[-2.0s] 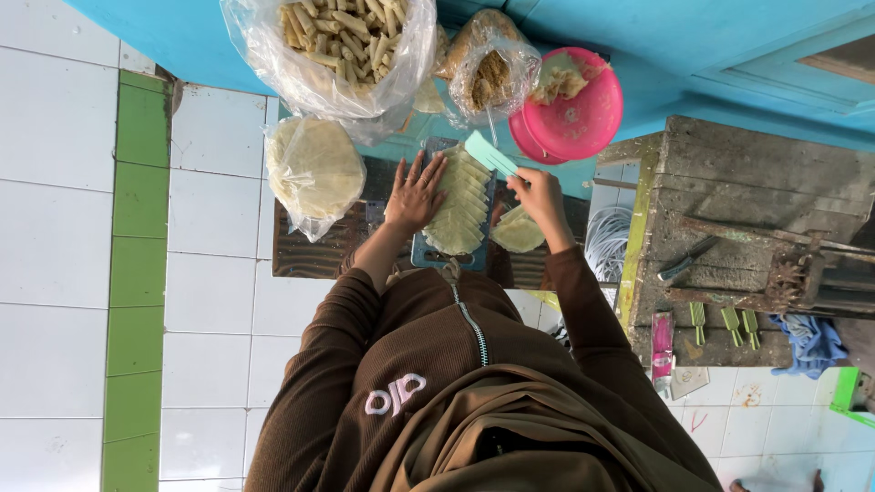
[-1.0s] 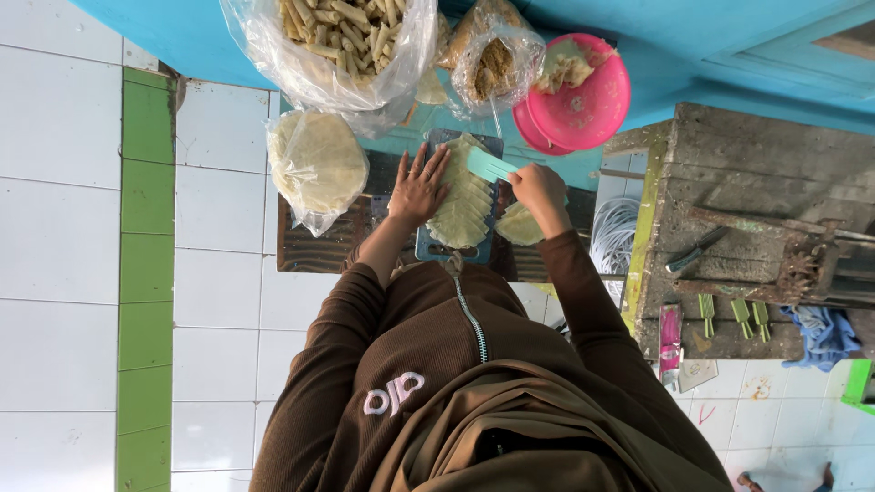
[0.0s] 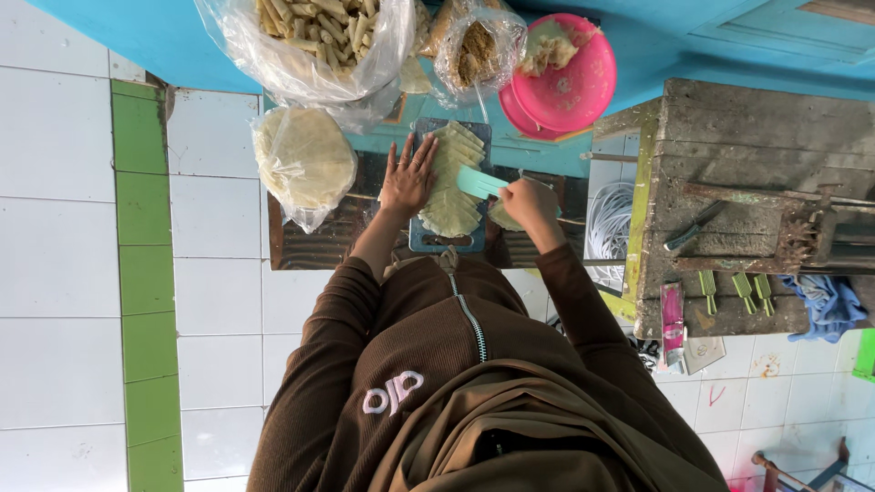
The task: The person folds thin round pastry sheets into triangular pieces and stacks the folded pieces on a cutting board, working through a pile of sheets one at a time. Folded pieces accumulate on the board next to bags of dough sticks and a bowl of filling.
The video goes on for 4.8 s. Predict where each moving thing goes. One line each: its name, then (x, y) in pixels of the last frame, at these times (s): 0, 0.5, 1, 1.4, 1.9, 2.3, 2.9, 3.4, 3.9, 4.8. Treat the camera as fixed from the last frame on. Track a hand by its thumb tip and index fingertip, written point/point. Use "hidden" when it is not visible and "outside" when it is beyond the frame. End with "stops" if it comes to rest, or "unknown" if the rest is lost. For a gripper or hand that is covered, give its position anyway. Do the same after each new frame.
teal plastic spatula: (494, 187) (480, 204) (545, 142) (555, 62) stops
left hand: (439, 170)/(439, 134) (437, 199)/(431, 165) (439, 209)/(435, 193) (438, 199)/(439, 192) (444, 192)/(438, 173) (444, 188)/(440, 177) (443, 207)/(433, 186) (449, 214)/(434, 185) (443, 213)/(429, 180) (399, 249)/(439, 273)
right hand: (499, 189)/(511, 197) (488, 206)/(496, 215) (558, 161)/(553, 167) (563, 74)/(595, 52) (462, 53)/(477, 38) (468, 48)/(469, 42) (496, 178)/(492, 169) (492, 218)/(491, 210) (494, 213)/(490, 206) (495, 73)/(513, 55)

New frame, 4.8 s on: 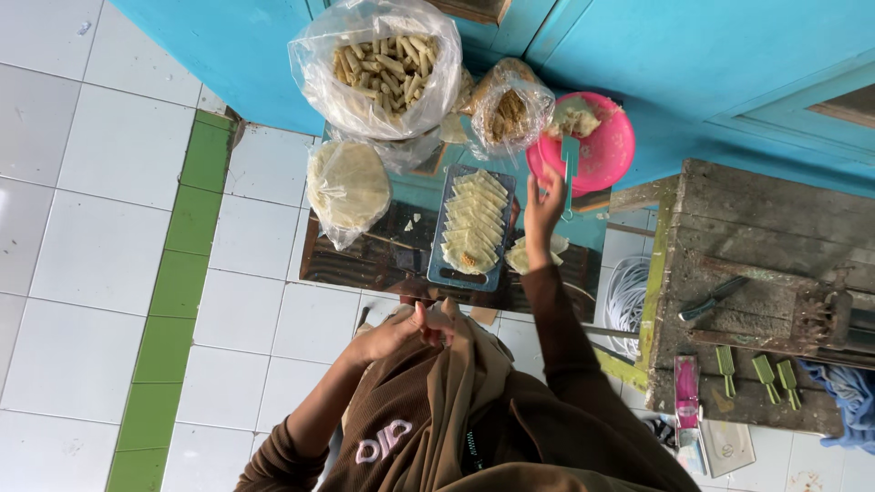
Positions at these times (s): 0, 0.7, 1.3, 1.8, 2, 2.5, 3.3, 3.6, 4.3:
left hand: (420, 306)/(452, 335) (681, 477)/outside (458, 254)/(451, 241) (463, 263)/(459, 255) (461, 271)/(461, 255) (457, 279)/(463, 262) (463, 271)/(467, 265) (465, 262)/(465, 260) (462, 270)/(465, 261)
right hand: (529, 171)/(547, 158) (520, 257)/(526, 246) (482, 264)/(496, 260) (481, 270)/(493, 266) (481, 270)/(493, 259) (473, 274)/(478, 263) (482, 279)/(473, 263) (474, 270)/(473, 259) (473, 274)/(474, 266)

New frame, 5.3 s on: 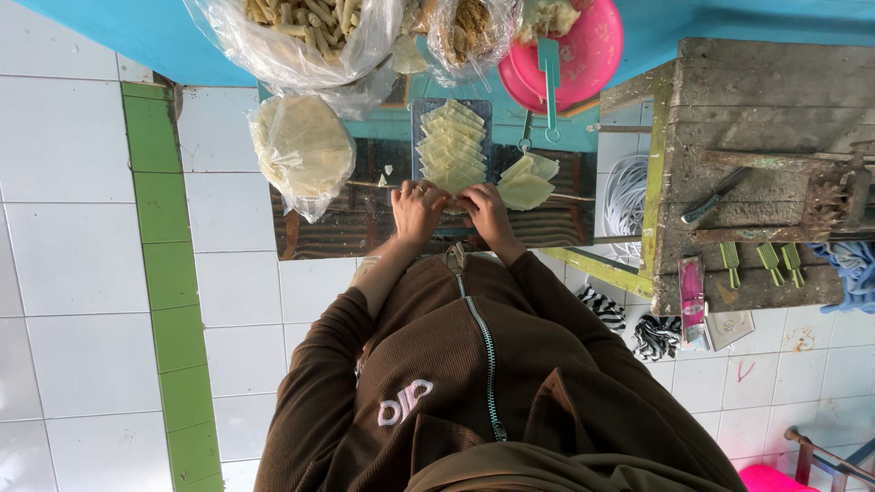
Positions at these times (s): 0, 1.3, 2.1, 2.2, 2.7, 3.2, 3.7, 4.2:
thin pastry wrapper: (453, 200) (482, 194) hidden hidden hidden hidden hidden hidden
left hand: (447, 200)/(447, 194) (448, 194)/(439, 181) (447, 186)/(446, 177) (447, 189)/(444, 178) (443, 191)/(442, 186) (442, 191)/(442, 183) (438, 194)/(428, 186) (433, 197)/(423, 189)
right hand: (459, 201)/(460, 193) (491, 196)/(486, 189) (477, 58)/(487, 41) (479, 65)/(491, 46) (485, 55)/(489, 47) (476, 62)/(478, 55) (499, 176)/(495, 169) (487, 214)/(486, 204)

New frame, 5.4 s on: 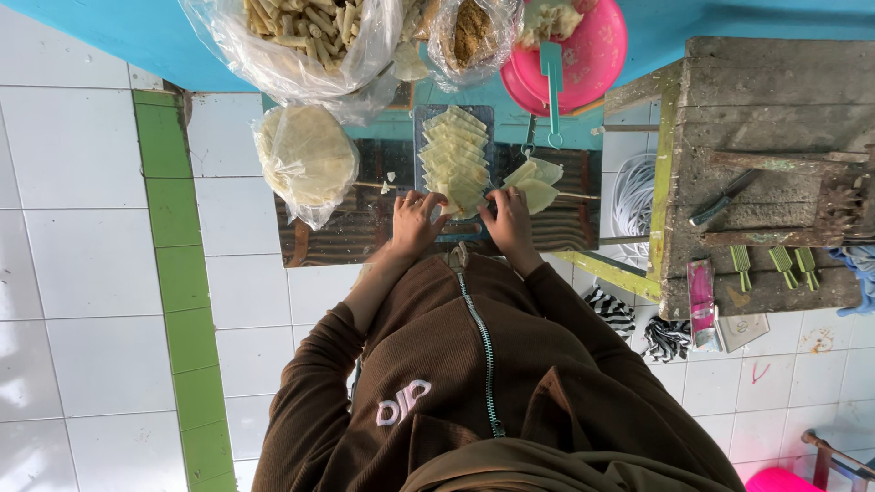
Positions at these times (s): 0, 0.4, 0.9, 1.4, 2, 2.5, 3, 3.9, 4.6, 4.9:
left hand: (448, 216)/(444, 202) (445, 218)/(435, 203) (441, 212)/(439, 208) (447, 220)/(450, 207) (451, 202)/(448, 198) (455, 200)/(450, 191) (451, 214)/(448, 199) (453, 199)/(450, 194) stops
right hand: (481, 207)/(490, 198) (475, 208)/(485, 200) (476, 206)/(484, 192) (465, 209)/(469, 194) (460, 216)/(459, 203) (459, 199)/(464, 189) (476, 208)/(465, 201) (461, 208)/(465, 199) stops

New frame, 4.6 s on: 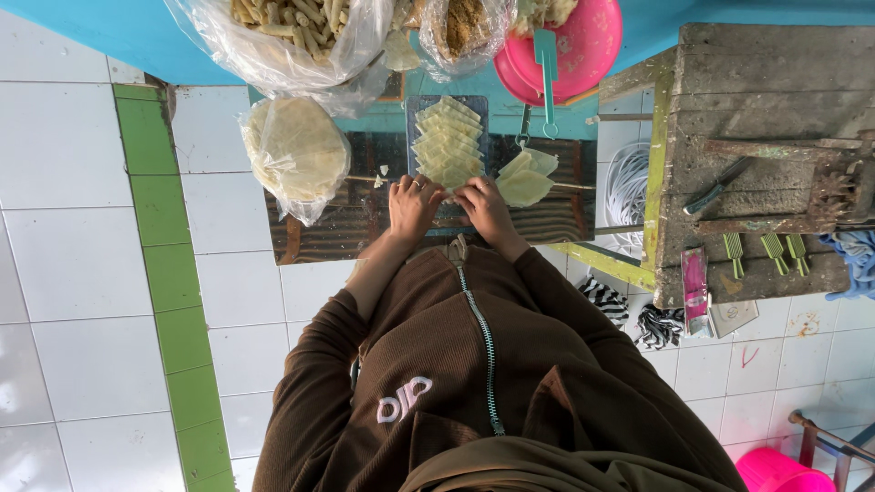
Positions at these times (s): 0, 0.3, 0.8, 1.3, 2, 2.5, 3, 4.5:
thin pastry wrapper: (450, 191) (450, 191) (452, 192) (452, 190) (455, 183) (487, 194) outside hidden
left hand: (447, 194)/(442, 189) (445, 189)/(438, 188) (445, 189)/(442, 187) (446, 182)/(438, 178) (450, 175)/(438, 167) (443, 181)/(437, 176) (445, 176)/(439, 168) (449, 188)/(446, 183)
right hand: (457, 201)/(457, 192) (458, 196)/(459, 190) (462, 196)/(458, 190) (460, 188)/(464, 183) (462, 192)/(461, 181) (493, 197)/(493, 191) (465, 12)/outside (471, 40)/(478, 38)

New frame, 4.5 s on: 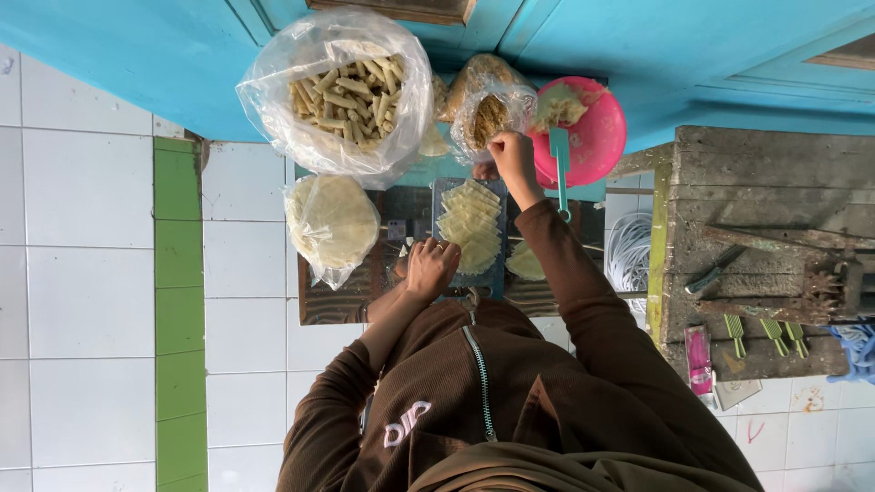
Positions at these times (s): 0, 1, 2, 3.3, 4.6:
left hand: (457, 257)/(455, 252) (467, 268)/(456, 238) (466, 270)/(455, 239) (446, 274)/(452, 260) (455, 258)/(457, 254)
right hand: (483, 135)/(489, 134) (488, 264)/(487, 260) (486, 265)/(485, 259) (478, 262)/(488, 261) (464, 258)/(468, 253)

